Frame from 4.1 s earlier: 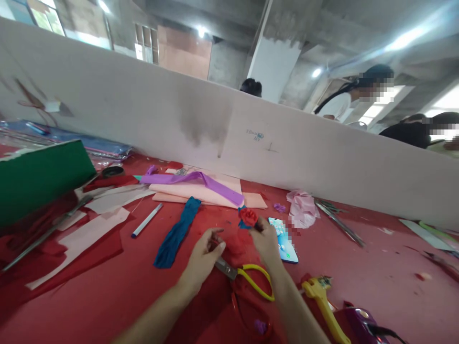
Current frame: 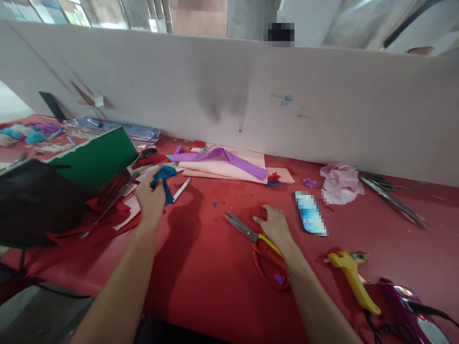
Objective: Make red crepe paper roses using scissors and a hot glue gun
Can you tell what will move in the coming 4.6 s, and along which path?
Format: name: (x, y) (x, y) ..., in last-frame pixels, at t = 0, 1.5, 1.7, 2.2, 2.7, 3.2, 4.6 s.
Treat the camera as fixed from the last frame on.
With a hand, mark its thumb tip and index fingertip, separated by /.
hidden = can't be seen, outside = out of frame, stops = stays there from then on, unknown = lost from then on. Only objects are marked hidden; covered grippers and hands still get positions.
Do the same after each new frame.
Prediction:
stack of red crepe paper petals: (257, 214) (246, 216) (254, 214) (250, 223) (249, 225) (249, 225) (247, 219)
right hand: (256, 217)/(259, 209) (256, 215)/(261, 213) (265, 213)/(268, 205) (253, 221)/(251, 217) (253, 222)/(253, 220) (253, 222)/(251, 219) (250, 216)/(248, 209)

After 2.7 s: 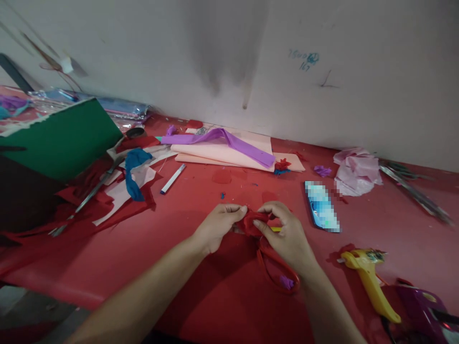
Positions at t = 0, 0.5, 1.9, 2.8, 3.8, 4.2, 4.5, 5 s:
stack of red crepe paper petals: (254, 223) (253, 223) (252, 217) (247, 223) (251, 212) (222, 221) (206, 236) (206, 236)
left hand: (252, 208)/(252, 220) (252, 207)/(251, 216) (251, 212)/(250, 214) (248, 213)/(251, 205) (247, 203)/(250, 199) (222, 227)/(226, 213) (204, 242)/(207, 228) (204, 244)/(207, 231)
right hand: (258, 220)/(258, 217) (259, 219)/(257, 216) (255, 213)/(253, 204) (256, 226)/(256, 223) (255, 209)/(255, 206) (229, 229)/(230, 215) (214, 241)/(207, 234) (212, 243)/(214, 229)

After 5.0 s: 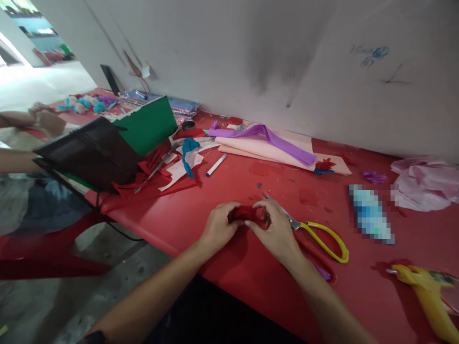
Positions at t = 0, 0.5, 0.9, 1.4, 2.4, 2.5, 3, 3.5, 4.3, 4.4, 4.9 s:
stack of red crepe paper petals: (246, 214) (245, 215) (245, 216) (244, 217) (349, 192) (353, 193) (356, 192) (336, 194) (289, 203) (289, 204) (266, 202)
right hand: (251, 221)/(254, 209) (252, 219)/(251, 211) (253, 219)/(249, 205) (252, 219)/(248, 213) (350, 189)/(353, 195) (355, 190)/(361, 196) (359, 190)/(361, 195) (342, 191)/(343, 196) (295, 206)/(293, 205) (297, 205)/(295, 204) (276, 205)/(274, 204)

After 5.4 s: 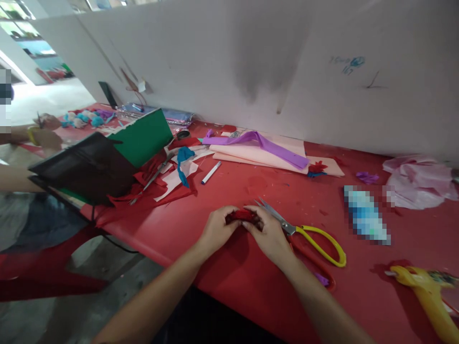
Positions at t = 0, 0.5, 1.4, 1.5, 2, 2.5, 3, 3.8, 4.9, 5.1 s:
stack of red crepe paper petals: (243, 216) (242, 217) (260, 204) (267, 204) (271, 196) (275, 200) (265, 207) (251, 217) (256, 208) (253, 200)
left hand: (240, 222)/(245, 217) (238, 222)/(242, 222) (264, 207)/(263, 206) (270, 202)/(268, 202) (276, 204)/(274, 194) (276, 200)/(277, 197) (275, 201)/(278, 204) (249, 221)/(254, 219) (260, 204)/(258, 204) (253, 194)/(251, 195)
right hand: (246, 222)/(244, 209) (248, 221)/(240, 215) (263, 210)/(261, 205) (277, 202)/(272, 204) (278, 202)/(277, 200) (282, 201)/(282, 199) unknown

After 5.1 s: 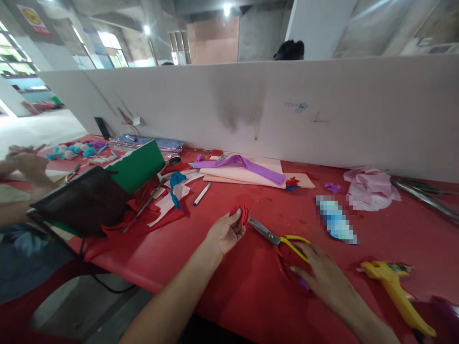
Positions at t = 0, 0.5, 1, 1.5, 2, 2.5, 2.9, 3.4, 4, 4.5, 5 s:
scissors with yellow and red handles: (278, 241) (275, 241) (271, 247) (253, 256) (255, 256) (251, 258) (252, 261) (255, 268) (258, 266) (261, 268) (257, 277)
stack of red crepe paper petals: (240, 216) (233, 214) (227, 216) (226, 216) (226, 216) (222, 217) (223, 217) (225, 221) (227, 229) (230, 233) (229, 236)
left hand: (240, 210)/(238, 212) (234, 213)/(233, 211) (227, 213)/(225, 217) (228, 217)/(229, 217) (228, 218)/(229, 218) (227, 218)/(227, 216) (227, 218)/(227, 217) (227, 218)/(225, 216) (232, 227)/(230, 223) (237, 231)/(232, 228) (234, 233)/(232, 230)
right hand: (293, 259)/(288, 242) (294, 262)/(289, 243) (273, 278)/(283, 240) (253, 279)/(262, 247) (255, 279)/(261, 249) (254, 275)/(259, 248) (259, 277)/(259, 249) (264, 284)/(261, 255) (261, 288)/(264, 256) (265, 288)/(263, 258) (272, 292)/(266, 267)

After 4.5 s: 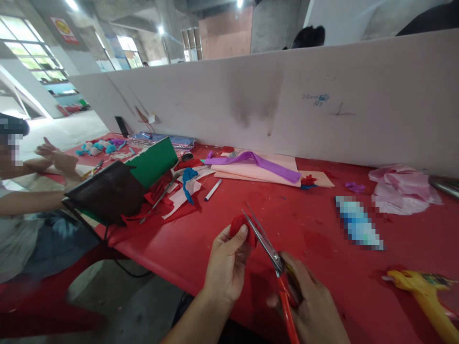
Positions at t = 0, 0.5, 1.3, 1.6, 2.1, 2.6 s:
scissors with yellow and red handles: (279, 265) (283, 273) (288, 274) (284, 271) (283, 274) (285, 282)
stack of red crepe paper petals: (242, 228) (241, 232) (237, 237) (237, 239) (236, 241) (235, 243)
left hand: (250, 227)/(245, 224) (246, 229)/(245, 226) (241, 238)/(239, 234) (241, 241)/(240, 236) stops
right hand: (278, 287)/(276, 257) (285, 292)/(279, 266) (294, 305)/(286, 269) (285, 299)/(282, 267) (287, 300)/(278, 272) (299, 308)/(278, 283)

